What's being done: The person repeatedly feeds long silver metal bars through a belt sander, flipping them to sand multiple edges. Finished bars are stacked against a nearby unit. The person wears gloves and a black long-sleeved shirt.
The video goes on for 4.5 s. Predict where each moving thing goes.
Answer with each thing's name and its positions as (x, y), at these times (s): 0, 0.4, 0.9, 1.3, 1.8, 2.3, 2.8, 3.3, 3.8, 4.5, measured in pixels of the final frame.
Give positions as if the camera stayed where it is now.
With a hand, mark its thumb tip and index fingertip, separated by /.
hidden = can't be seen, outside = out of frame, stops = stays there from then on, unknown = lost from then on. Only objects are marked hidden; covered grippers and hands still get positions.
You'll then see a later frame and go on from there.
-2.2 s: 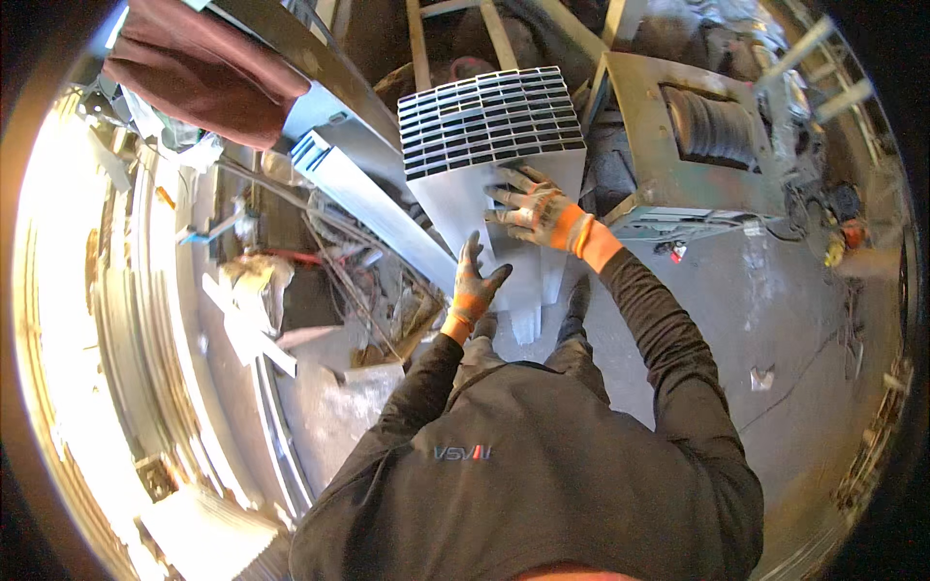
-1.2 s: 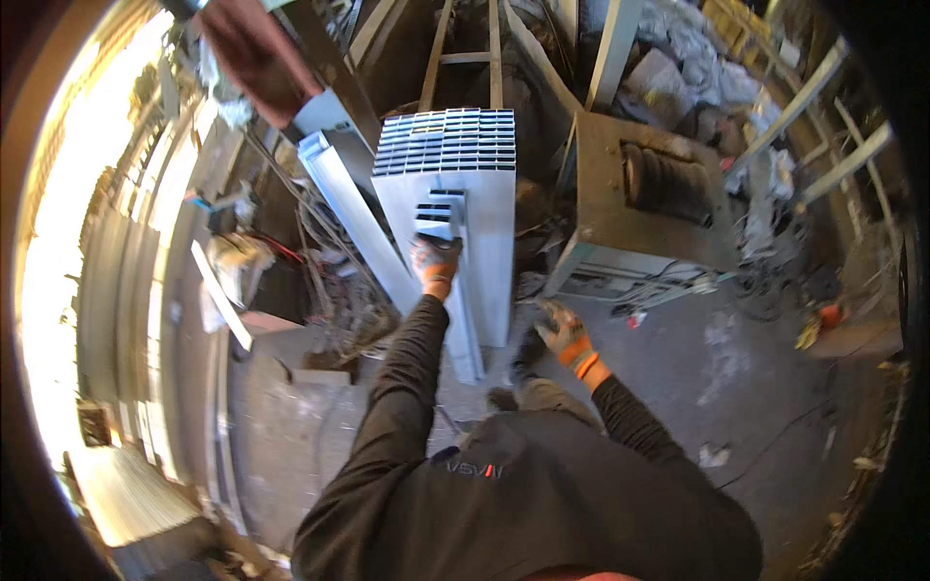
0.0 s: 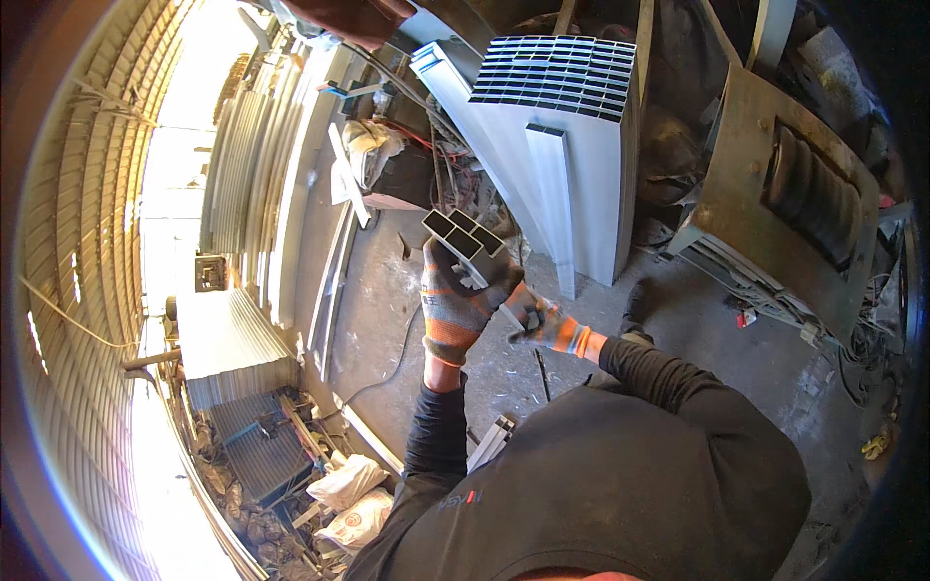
bundle of silver rectangular metal bars: (491, 290) (541, 404) (551, 479) (574, 479) (767, 410) (759, 391) (757, 412) (762, 330) (819, 236) (797, 296)
left hand: (518, 272)/(472, 241) (569, 442)/(517, 407) (569, 534)/(511, 523) (599, 539)/(540, 534) (582, 469)/(572, 428) (586, 474)/(581, 462) (596, 478)/(583, 475) (634, 443)/(637, 418) (770, 305)/(777, 338) (717, 390)/(718, 423)
right hand: (511, 339)/(516, 310) (532, 428)/(543, 403) (559, 501)/(558, 462) (575, 487)/(583, 455) (758, 478)/(778, 428) (818, 386)/(826, 363) (826, 375)/(837, 351) (808, 261)/(832, 244) (830, 142)/(832, 123) (815, 232)/(822, 209)

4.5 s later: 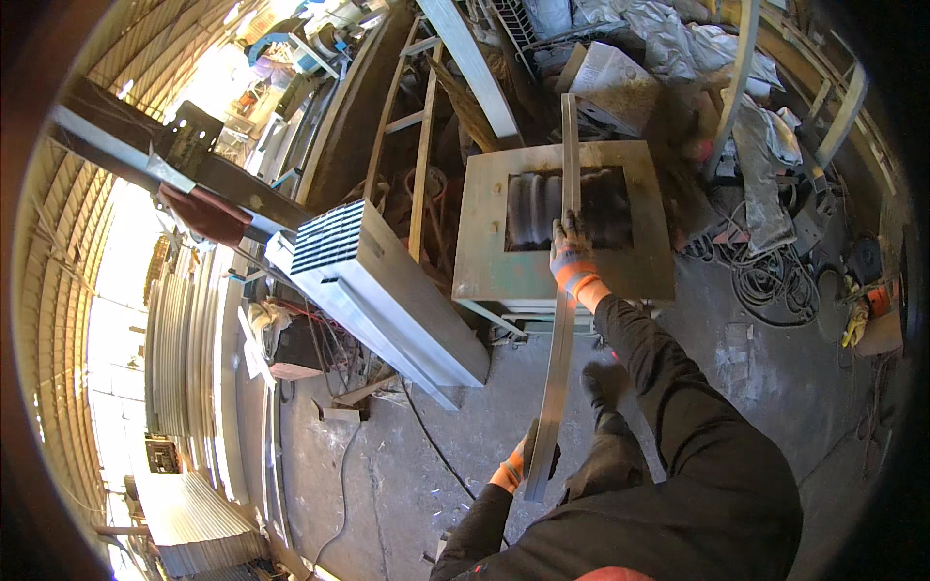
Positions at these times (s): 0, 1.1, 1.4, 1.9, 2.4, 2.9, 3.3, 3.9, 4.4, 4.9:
bundle of silver rectangular metal bars: (564, 305) (555, 348) (572, 239) (567, 262) (556, 401) (556, 360) (577, 205) (569, 311) (551, 421) (567, 298)
left hand: (535, 421)/(551, 448) (539, 474)/(523, 469) (564, 340)/(570, 329) (563, 387)/(545, 390) (537, 541)/(520, 534) (550, 509)/(524, 501) (582, 328)/(560, 321) (559, 472)/(538, 470) (523, 574)/(508, 564) (546, 442)/(554, 430)
right hand: (554, 244)/(557, 220) (546, 297)/(542, 271) (542, 180)/(554, 160) (546, 221)/(551, 198) (533, 403)/(538, 374) (546, 316)/(553, 281) (563, 154)/(568, 130) (557, 280)/(565, 246) (535, 442)/(539, 408) (565, 249)/(561, 231)

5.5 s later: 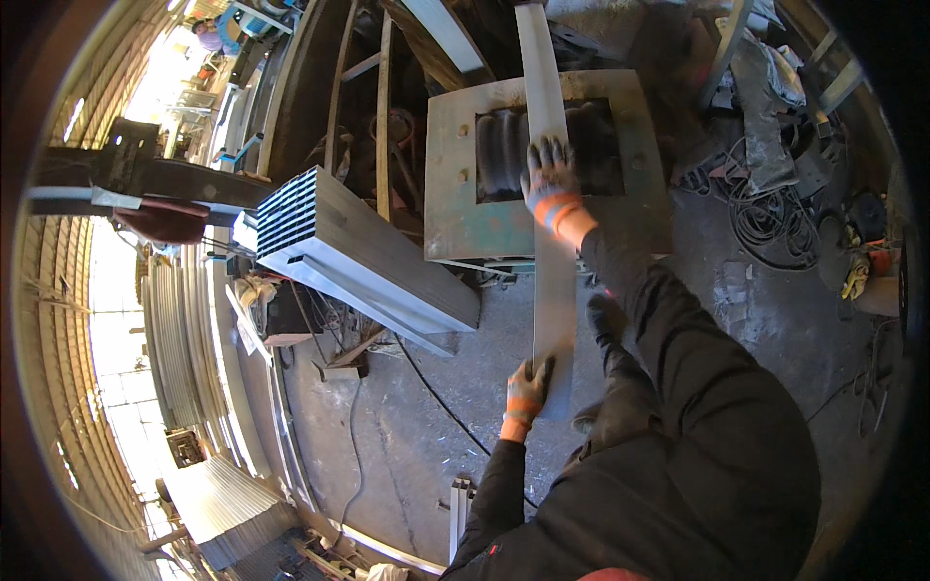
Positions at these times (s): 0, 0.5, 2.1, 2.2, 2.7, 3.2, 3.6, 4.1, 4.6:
bundle of silver rectangular metal bars: (554, 211) (549, 388) (562, 332) (562, 261) (558, 216) (564, 350) (572, 381) (553, 225) (559, 229)
left hand: (549, 364)/(545, 361) (537, 506)/(531, 500) (528, 455)/(539, 453) (534, 387)/(560, 399) (542, 344)/(571, 366) (543, 464)/(562, 480) (536, 506)/(551, 501) (549, 369)/(537, 376) (553, 366)/(544, 370)
right hand: (525, 176)/(535, 146) (524, 382)/(532, 346) (557, 262)/(580, 225) (545, 182)/(552, 148) (541, 136)/(540, 110) (552, 297)/(550, 267) (559, 371)/(557, 343) (529, 164)/(526, 139) (530, 173)/(532, 143)

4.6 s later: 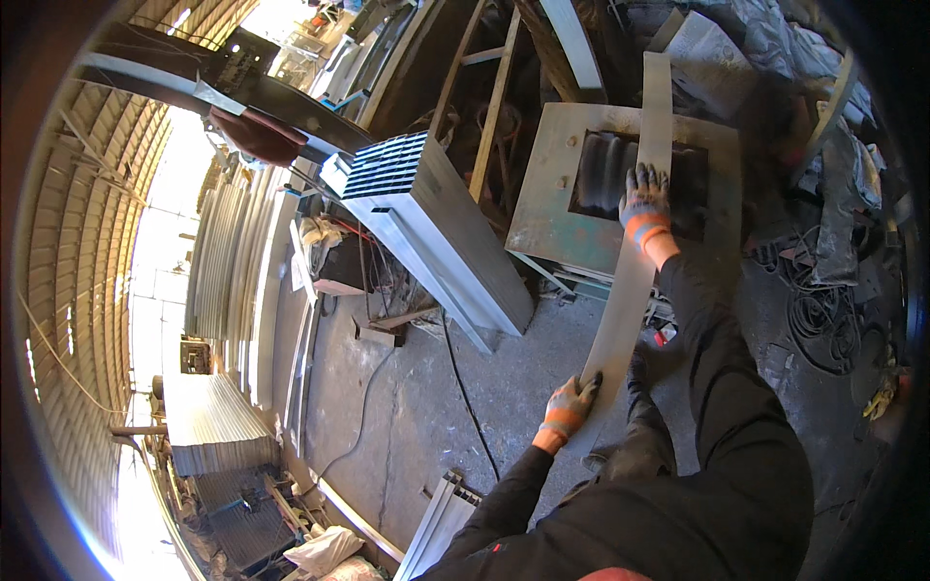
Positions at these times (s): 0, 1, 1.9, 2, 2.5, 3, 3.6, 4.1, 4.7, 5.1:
bundle of silver rectangular metal bars: (638, 254) (607, 345) (612, 320) (604, 348) (588, 393) (635, 229) (623, 312) (579, 443) (563, 474) (561, 471)
left hand: (596, 380)/(584, 383) (541, 504)/(527, 478) (565, 470)/(546, 449) (552, 495)/(534, 475) (512, 531)/(505, 504) (595, 362)/(577, 370) (570, 434)/(562, 435) (521, 541)/(513, 537) (497, 568)/(496, 562) (490, 556)/(496, 548)
right hand: (625, 196)/(633, 169) (609, 313)/(617, 281) (615, 266)/(622, 237) (604, 304)/(613, 273) (587, 380)/(593, 350) (621, 170)/(633, 151) (615, 255)/(628, 222) (566, 418)/(587, 388) (539, 490)/(556, 472) (558, 493)/(558, 487)

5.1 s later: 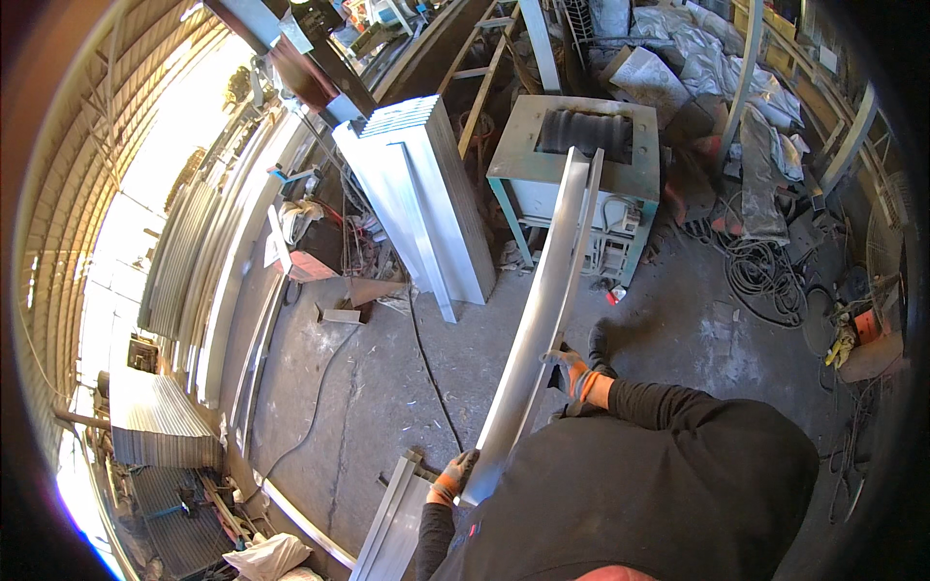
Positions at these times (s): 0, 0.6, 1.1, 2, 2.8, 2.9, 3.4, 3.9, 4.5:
bundle of silver rectangular metal bars: (543, 331) (540, 338) (533, 332) (526, 303) (589, 147) (591, 140) (583, 184) (564, 268) (561, 227)
left hand: (477, 454)/(481, 452) (487, 454)/(503, 460) (481, 460)/(490, 457) (507, 451)/(486, 452) (569, 207)/(564, 222) (570, 192)/(568, 209) (549, 259)/(548, 270) (515, 393)/(515, 395) (516, 352)/(504, 349)
right hand: (543, 355)/(542, 355) (549, 345)/(541, 346) (529, 344)/(524, 341) (528, 303)/(535, 292) (584, 114)/(591, 108) (587, 106)/(592, 99) (571, 152)/(575, 138) (550, 240)/(557, 225) (560, 203)/(577, 177)

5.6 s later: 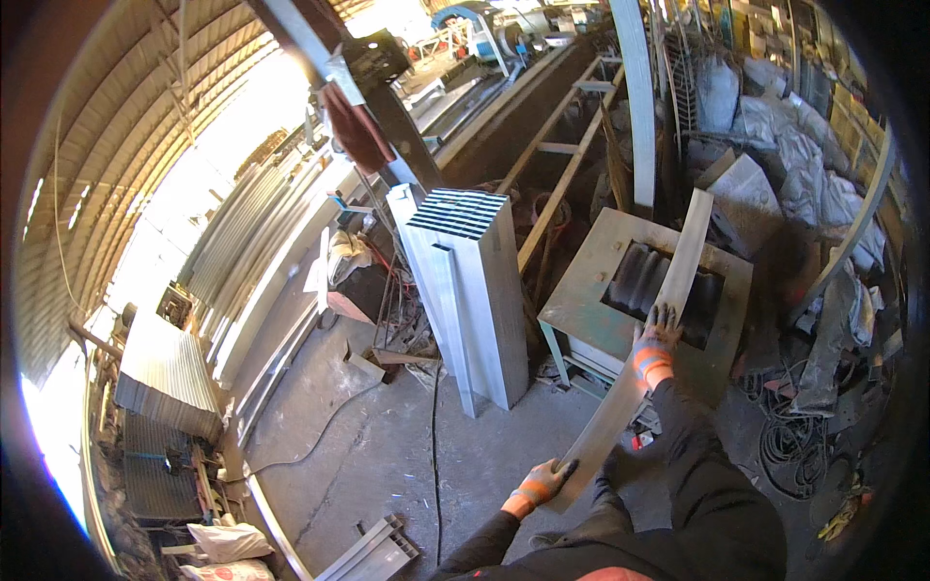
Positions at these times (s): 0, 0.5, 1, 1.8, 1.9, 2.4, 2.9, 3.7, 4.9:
bundle of silver rectangular metal bars: (644, 366) (559, 489) (456, 527) (530, 469) (560, 456) (652, 342) (641, 350) (568, 474) (663, 326)
left hand: (573, 462)/(564, 467) (467, 571)/(465, 568) outside/(343, 577) (432, 574)/(417, 571) (455, 566)/(441, 565) (589, 425)/(578, 438) (568, 439)/(560, 450) (465, 572)/(448, 571) (609, 403)/(602, 415)
right hand: (639, 324)/(656, 306) (552, 456)/(579, 434) (446, 541)/(427, 516) (585, 377)/(591, 367) (602, 371)/(623, 360) (658, 266)/(674, 259) (648, 291)/(665, 273) (558, 449)/(592, 422) (665, 267)/(679, 255)

